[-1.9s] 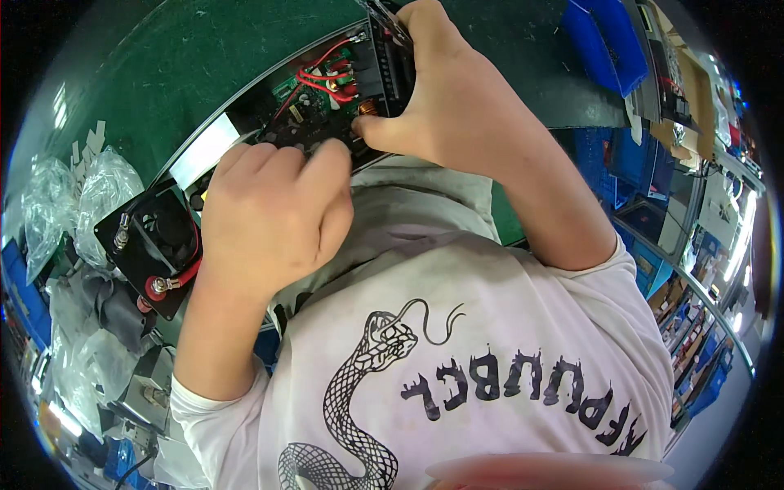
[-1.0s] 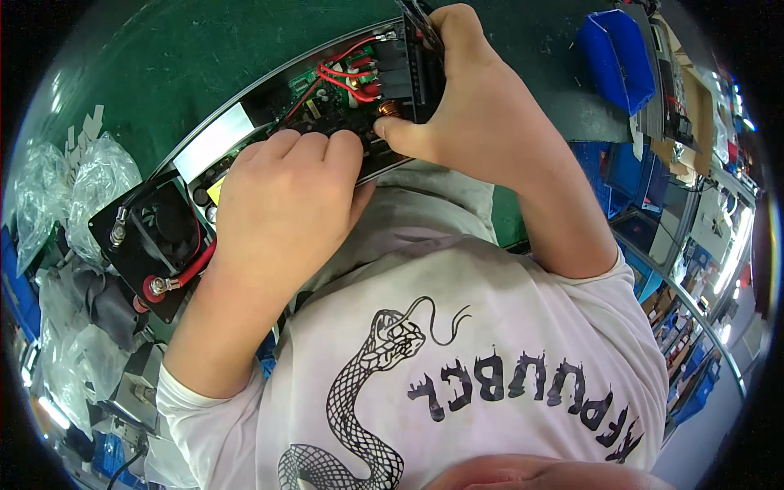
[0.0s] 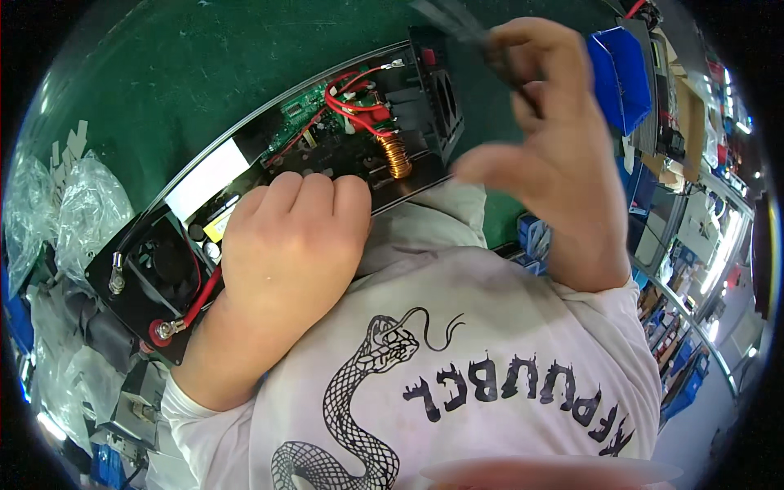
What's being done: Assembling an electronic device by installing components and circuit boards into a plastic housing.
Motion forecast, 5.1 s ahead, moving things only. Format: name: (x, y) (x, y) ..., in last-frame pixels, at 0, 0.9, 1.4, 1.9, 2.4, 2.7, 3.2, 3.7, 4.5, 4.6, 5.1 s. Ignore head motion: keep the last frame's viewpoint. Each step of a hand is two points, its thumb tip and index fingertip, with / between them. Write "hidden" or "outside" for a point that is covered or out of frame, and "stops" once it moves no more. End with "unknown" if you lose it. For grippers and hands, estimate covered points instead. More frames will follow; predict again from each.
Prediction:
open black inverter housing with circuit board: (282, 165) (282, 162) (279, 161) (285, 148) (290, 136) (283, 146) (284, 144) (281, 140) (278, 145) stops
metal tweezers with black grip: (480, 44) (435, 183) (405, 176) (412, 173) (444, 65) (416, 33) (431, 43) (446, 52) (450, 49) (449, 46) (443, 45)
left hand: (339, 214)/(334, 220) (343, 219)/(333, 218) (372, 214)/(332, 209) (368, 170)/(350, 173) (366, 172)/(347, 169) (366, 170)/(347, 169) (367, 159)/(349, 163) (368, 163)/(357, 161) (358, 216)/(369, 170) (358, 222)/(369, 170) (352, 212)/(352, 185)
right hand: (451, 170)/(500, 44) (480, 200)/(469, 178) (458, 190)/(455, 191) (464, 179)/(465, 180) (390, 168)/(469, 68) (393, 153)/(440, 52) (392, 151)/(437, 62) (394, 138)/(439, 55) (398, 120)/(441, 56) (392, 142)/(437, 58) (395, 144)/(436, 65)

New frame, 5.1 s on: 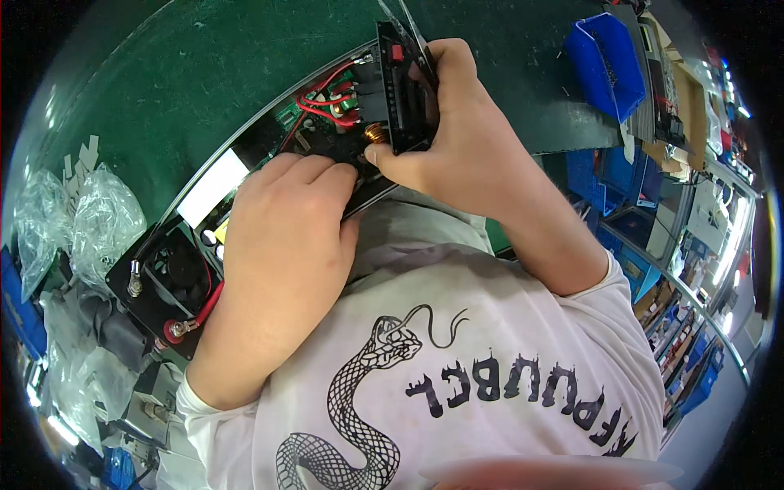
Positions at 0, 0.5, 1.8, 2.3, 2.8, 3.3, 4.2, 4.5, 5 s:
open black inverter housing with circuit board: (276, 157) (274, 161) (277, 184) (259, 190) (249, 190) (269, 183) stops
metal tweezers with black grip: (419, 49) (414, 49) (449, 168) (449, 144) (259, 117) (423, 169) (350, 195) (352, 193) (341, 172)
left hand: (344, 212)/(341, 187) (350, 214)/(337, 181) (302, 237)/(274, 201) (320, 221)/(280, 206) (312, 229)/(274, 198) (318, 239)/(300, 195) unknown
right hand: (382, 147)/(415, 69) (379, 149)/(414, 70) (380, 140)/(429, 107) (399, 108)/(368, 157) (337, 145)/(333, 146) (447, 188)/(416, 167) (414, 209)/(385, 188) (416, 202)/(388, 180) (402, 179)/(368, 157)

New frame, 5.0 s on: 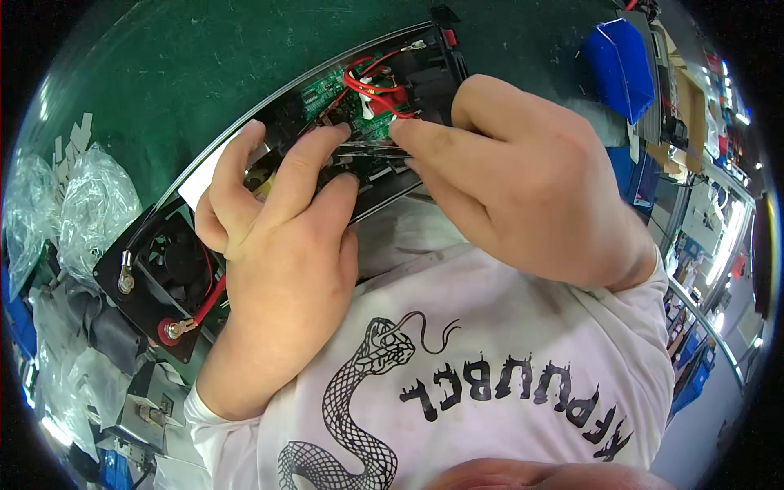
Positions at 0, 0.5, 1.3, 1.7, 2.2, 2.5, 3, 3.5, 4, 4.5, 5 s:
metal tweezers with black grip: (390, 149) (438, 147) (438, 162) (425, 169) (514, 57) (526, 79) stops
left hand: (329, 226)/(341, 190) (331, 227)/(337, 184) (329, 228)/(325, 210) (330, 223)/(319, 202) (309, 301)/(303, 309) (302, 308)/(287, 317) (300, 302)/(299, 310) (290, 297)/(290, 300) (121, 251)/(108, 239) (102, 224)/(97, 222) (100, 282)/(109, 281)
right hand: (442, 163)/(410, 137) (492, 166)/(489, 150) (506, 181)/(478, 156) (492, 176)/(466, 157) (540, 82)/(534, 55) (623, 78)/(621, 66) (602, 47)/(598, 40) (583, 30)/(581, 26) (624, 32)/(625, 21) (603, 105)/(605, 91) (457, 197)/(455, 191)

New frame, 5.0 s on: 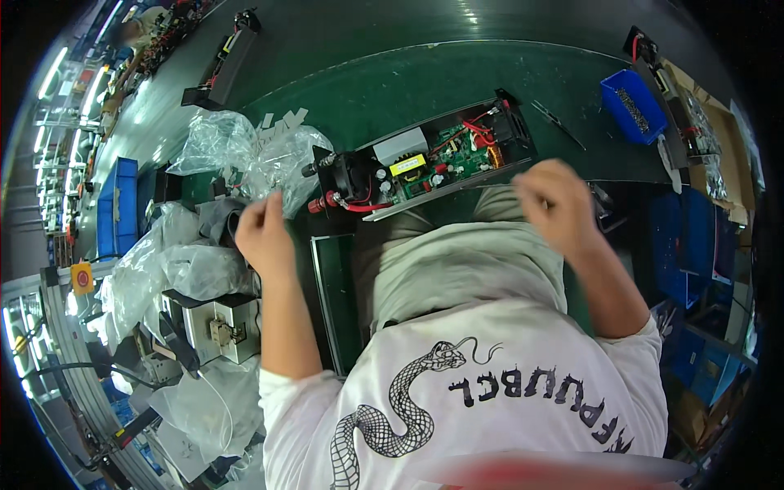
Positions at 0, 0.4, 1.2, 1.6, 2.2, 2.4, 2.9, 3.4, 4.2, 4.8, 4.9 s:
open black inverter housing with circuit board: (423, 159) (423, 159) (423, 159) (423, 159) (425, 161) (418, 143) outside hidden hidden hidden hidden
open black inverter housing with circuit board: (225, 61) (225, 61) (225, 61) (225, 61) (225, 61) (225, 61) (225, 61) (257, 7) (381, 8) (437, 180) (435, 187)
left hand: (272, 194)/(275, 202) (386, 245)/(387, 268) (416, 258)/(412, 267) (417, 263)/(412, 272) (414, 267)/(409, 273) (407, 266)/(401, 270) (328, 233)/(324, 240) (327, 241)/(323, 245) (341, 214)/(338, 204) (313, 170)/(303, 151) (325, 174)/(309, 154)
right hand: (522, 190)/(518, 180) (412, 267)/(407, 251) (433, 216)/(428, 207) (430, 214)/(428, 207) (429, 200)/(430, 192) (433, 185)/(434, 175) outside (306, 32)/(319, 37) (466, 45)/(463, 43) (491, 120)/(495, 121) (493, 113)/(495, 114)

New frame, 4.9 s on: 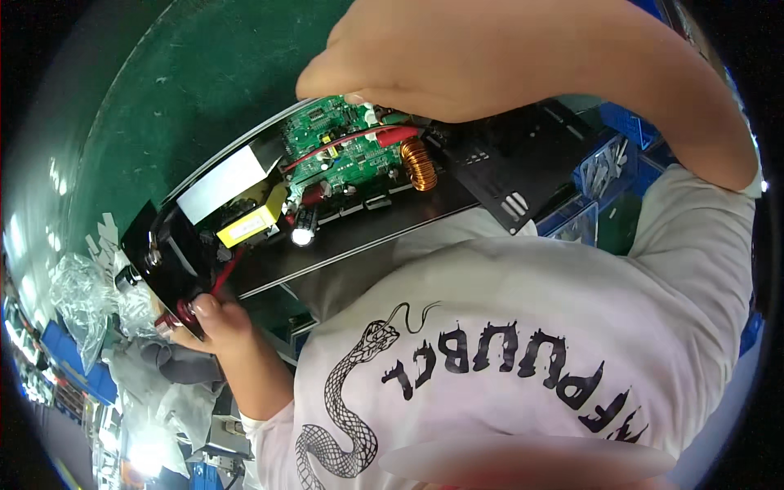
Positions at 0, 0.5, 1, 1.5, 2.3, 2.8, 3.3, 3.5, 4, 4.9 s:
open black inverter housing with circuit board: (321, 186) (328, 199) (321, 201) (326, 197) (345, 188) (324, 191) (323, 188) (320, 188) (315, 171) (303, 141)
left hand: (191, 298)/(155, 264) (225, 296)/(199, 268) (201, 302)/(178, 271) (239, 275)/(171, 272) (267, 265)/(184, 257) (237, 273)/(176, 271) (231, 281)/(170, 282) (237, 280)/(174, 277) (226, 264)/(178, 258) (220, 260)/(156, 275)
right hand: (380, 88)/(381, 74) (362, 98)/(343, 94) (367, 102)/(334, 101) (371, 97)/(327, 101) (365, 116)/(307, 114) (271, 145)/(241, 128) (261, 165)/(235, 138) (263, 173)/(238, 143) (217, 128)/(208, 80) (537, 2)/(538, 5)

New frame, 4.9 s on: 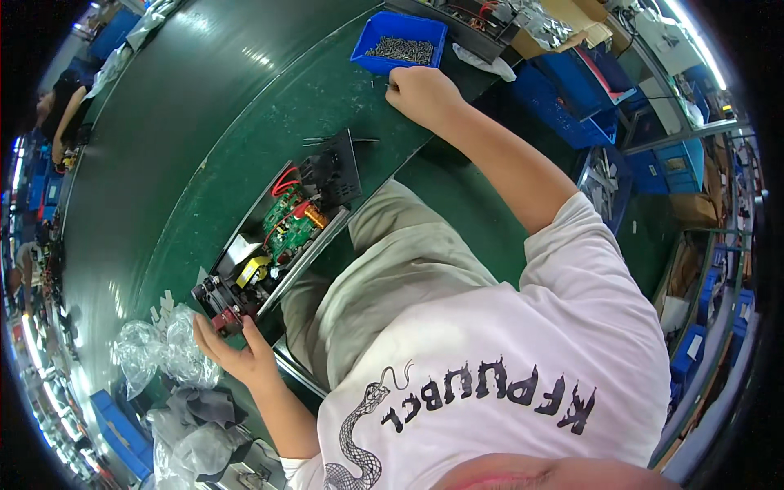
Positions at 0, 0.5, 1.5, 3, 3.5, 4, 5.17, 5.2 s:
open black inverter housing with circuit board: (279, 235) (279, 237) (279, 237) (277, 243) (278, 242) (275, 240) (287, 251) (287, 251)
left hand: (241, 317)/(197, 314) (255, 370)/(218, 386) (337, 334)/(325, 325) (310, 262)/(305, 276) (311, 266)/(303, 280) (310, 276)/(310, 282) (311, 286)/(296, 275) (310, 287)/(296, 275)
right hand: (391, 90)/(399, 90) (377, 95)/(385, 86) (333, 327)/(330, 330) (331, 250)/(322, 244) (334, 250)/(326, 244) (334, 247)/(331, 243) (346, 236)/(343, 225) (345, 236)/(343, 225)

